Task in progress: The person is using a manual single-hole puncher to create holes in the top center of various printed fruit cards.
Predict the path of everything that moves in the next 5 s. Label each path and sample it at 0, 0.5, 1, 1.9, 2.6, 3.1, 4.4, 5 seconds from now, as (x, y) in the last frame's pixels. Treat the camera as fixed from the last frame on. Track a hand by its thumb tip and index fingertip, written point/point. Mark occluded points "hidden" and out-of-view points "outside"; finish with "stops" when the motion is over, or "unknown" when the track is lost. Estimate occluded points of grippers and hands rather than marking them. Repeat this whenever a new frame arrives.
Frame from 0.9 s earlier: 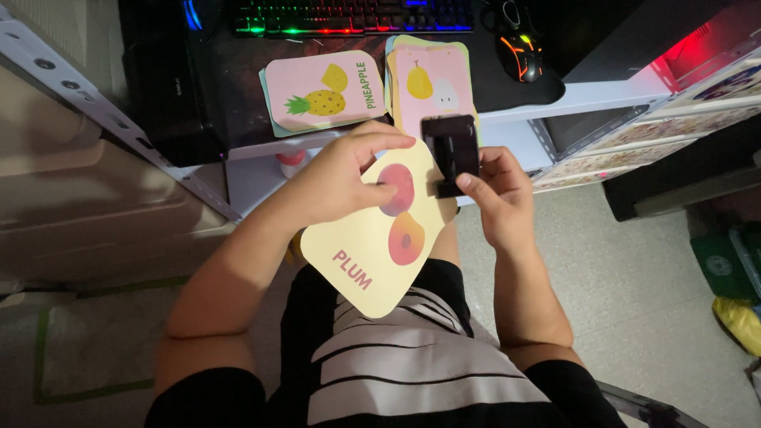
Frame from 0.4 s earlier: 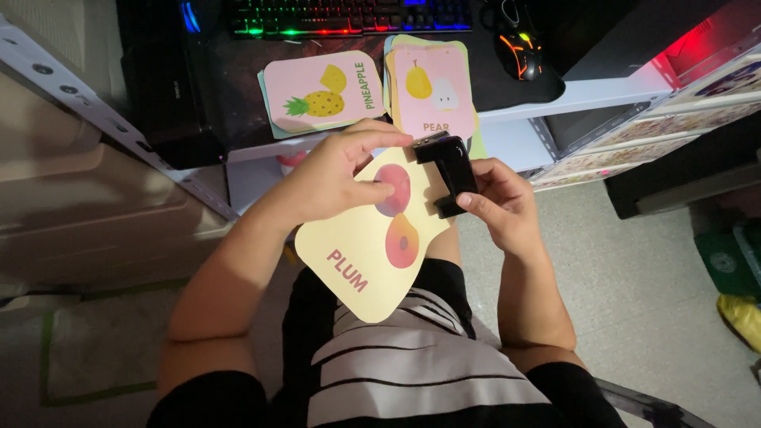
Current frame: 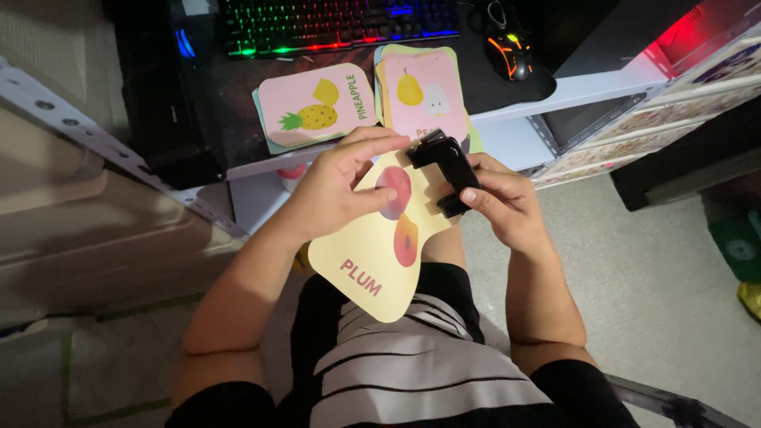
yellow plum flashcard: (378, 233) (414, 202) (472, 184) (484, 195) (474, 173) (479, 173) stops
black hole puncher: (447, 170) (472, 146) (532, 108) (555, 111) (535, 116) (532, 113) (532, 115) (537, 118)
left hand: (394, 196)/(406, 140) (452, 163)/(457, 87) (500, 121)/(532, 42) (489, 99)/(484, 91) (471, 91)/(469, 97) (465, 87)/(463, 95) (462, 82)/(461, 88) (466, 90)/(467, 96)
right hand: (461, 193)/(447, 196) (481, 178)/(481, 185) (517, 161)/(560, 90) (542, 137)/(567, 72) (527, 137)/(551, 76) (518, 136)/(549, 70) (564, 132)/(556, 74) (527, 136)/(556, 75)

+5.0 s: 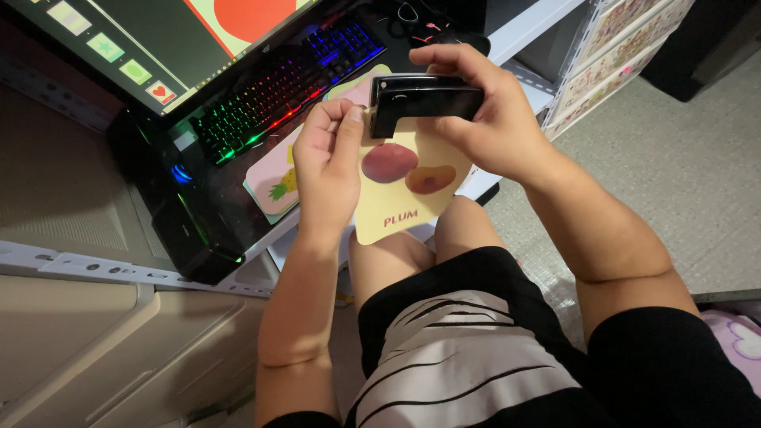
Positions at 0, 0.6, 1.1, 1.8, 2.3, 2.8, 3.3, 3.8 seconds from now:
yellow plum flashcard: (407, 170) (402, 183) (422, 235) (447, 210) (454, 196) (446, 202) (449, 178) (443, 179)
black hole puncher: (426, 101) (412, 118) (417, 184) (456, 144) (472, 123) (457, 122) (470, 117) (457, 113)
left hand: (353, 112)/(360, 115) (396, 137)/(373, 91) (401, 200)/(376, 161) (429, 167)/(402, 113) (441, 148)/(417, 88) (434, 147)/(411, 89) (422, 150)/(407, 96) (400, 129)/(402, 123)
right hand: (426, 119)/(416, 60) (437, 143)/(414, 85) (457, 192)/(458, 189) (506, 157)/(513, 159) (530, 138)/(540, 145) (493, 156)/(510, 89) (479, 131)/(490, 84) (462, 125)/(475, 83)

